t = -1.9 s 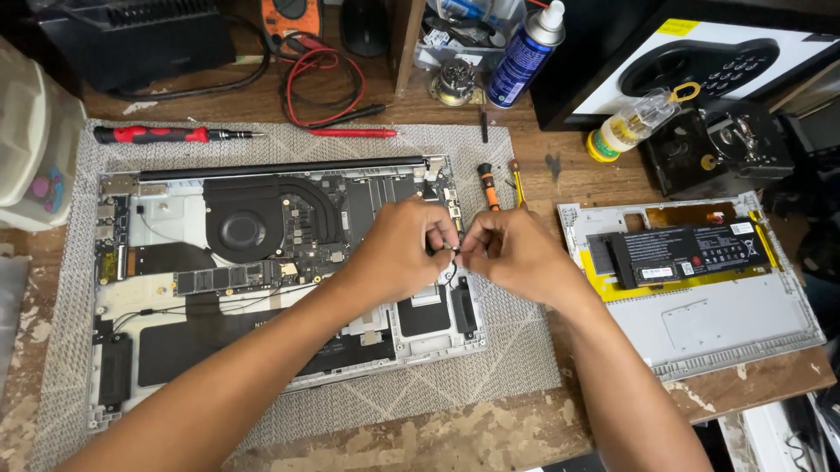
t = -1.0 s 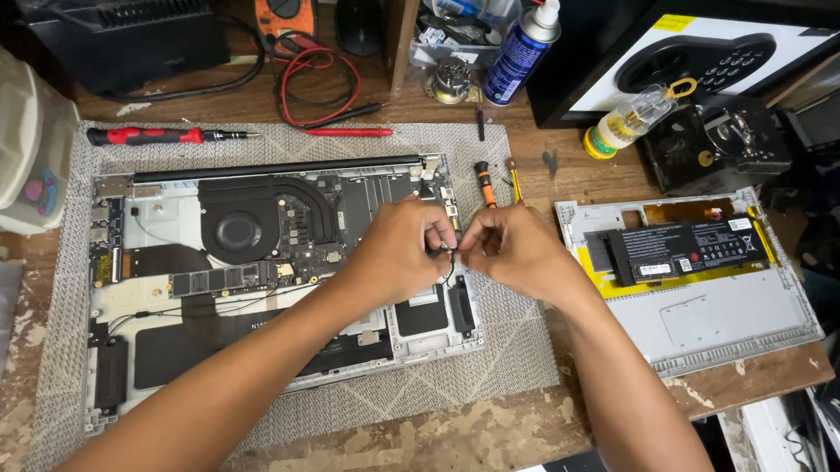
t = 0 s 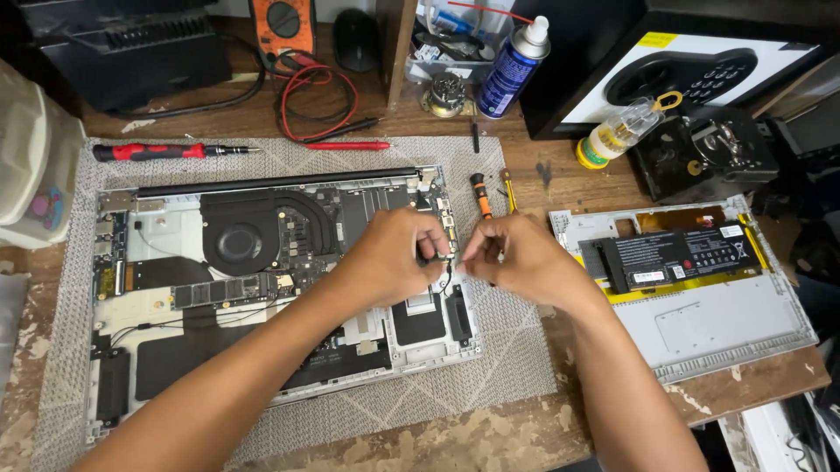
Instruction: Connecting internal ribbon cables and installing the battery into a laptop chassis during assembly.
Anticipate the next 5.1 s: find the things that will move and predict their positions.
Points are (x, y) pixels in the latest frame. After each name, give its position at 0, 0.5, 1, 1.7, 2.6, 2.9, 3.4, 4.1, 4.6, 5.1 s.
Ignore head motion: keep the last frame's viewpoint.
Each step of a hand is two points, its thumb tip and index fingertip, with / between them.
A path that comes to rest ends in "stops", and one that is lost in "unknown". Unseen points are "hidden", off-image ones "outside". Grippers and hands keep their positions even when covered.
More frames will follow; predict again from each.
small black pry tool: hidden (488, 265) (485, 263) (478, 229) (471, 240) (459, 276) (453, 291) (452, 279) (450, 282) (442, 285)
left hand: (441, 272)/(443, 260) (443, 260)/(443, 255) (442, 258)/(439, 251) (438, 249)/(440, 248) (439, 250)/(440, 247) (438, 248)/(440, 244) stops
right hand: (466, 272)/(461, 264) (495, 244)/(495, 237) (486, 257)/(486, 245) (478, 249)/(479, 239) (467, 257)/(475, 252) (457, 287)/(458, 285) (457, 303)/(454, 298) (449, 295)/(453, 287) (449, 296)/(450, 290) (442, 297)/(437, 295)

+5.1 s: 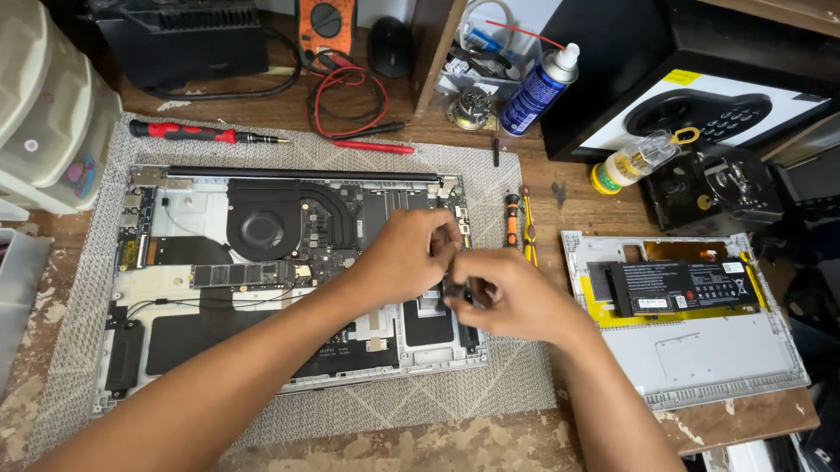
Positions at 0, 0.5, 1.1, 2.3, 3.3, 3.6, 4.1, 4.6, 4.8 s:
small black pry tool: (458, 291) (472, 260) (480, 304) (487, 289) (504, 285) stops
left hand: (455, 250)/(457, 249) (452, 227)/(451, 259) (465, 301)/(470, 269) (458, 273)/(467, 266) (462, 298)/(470, 265) (470, 284)/(471, 265) (460, 281)/(463, 270) stops
right hand: (457, 303)/(454, 300) (472, 270)/(477, 270) (494, 315)/(477, 314) (494, 299)/(487, 301) (511, 277)/(509, 267) (498, 279)/(488, 274) (559, 300)/(545, 289) (706, 334)/(660, 262) (693, 328)/(658, 262)

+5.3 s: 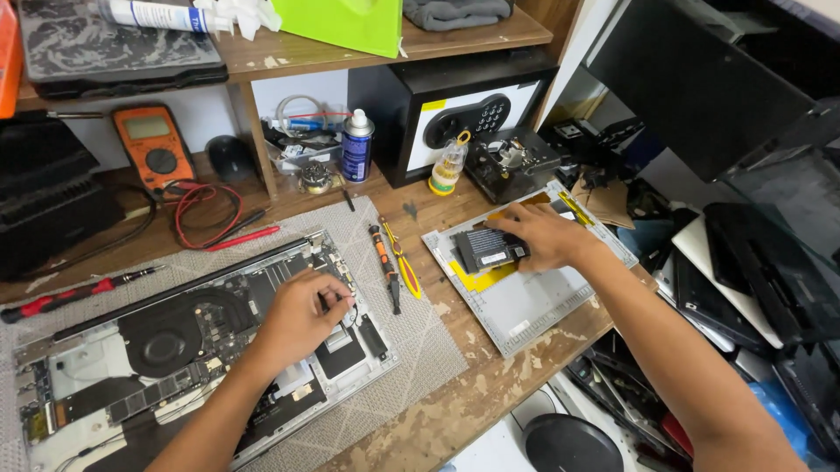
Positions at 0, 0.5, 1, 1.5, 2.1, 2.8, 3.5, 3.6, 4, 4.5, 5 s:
black laptop battery: (517, 241) (526, 223) (392, 201) (262, 275) (250, 310) (138, 295) (206, 329) (216, 341) (228, 385) (233, 393) (238, 395)
left hand: (345, 304)/(347, 298) (347, 304)/(349, 299) (369, 334)/(349, 263) (245, 398)/(185, 289) (199, 416)/(160, 330) (220, 378)/(199, 300) outside/(108, 327) (17, 362)/(96, 322) outside/(141, 389) outside/(141, 399) outside/(156, 392)
right hand: (523, 265)/(488, 228) (516, 251)/(493, 198) (414, 269)/(386, 165) (237, 339)/(219, 228) (339, 335)/(297, 273) (241, 426)/(199, 296) (316, 346)/(266, 269) (331, 349)/(276, 280) (321, 378)/(268, 323) (328, 386)/(270, 332) (340, 382)/(276, 335)

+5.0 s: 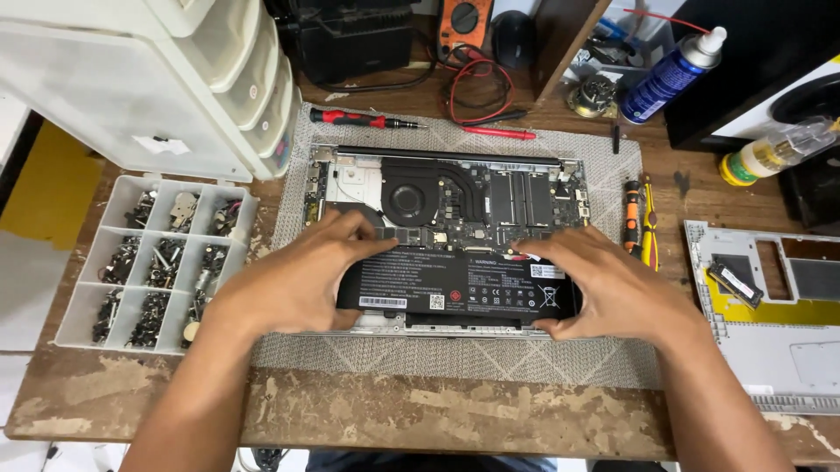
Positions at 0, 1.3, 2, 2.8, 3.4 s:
left hand: (357, 327)/(399, 243) (303, 243)/(360, 214) (269, 246)/(341, 216) (342, 324)/(356, 248) (343, 326)/(354, 247)

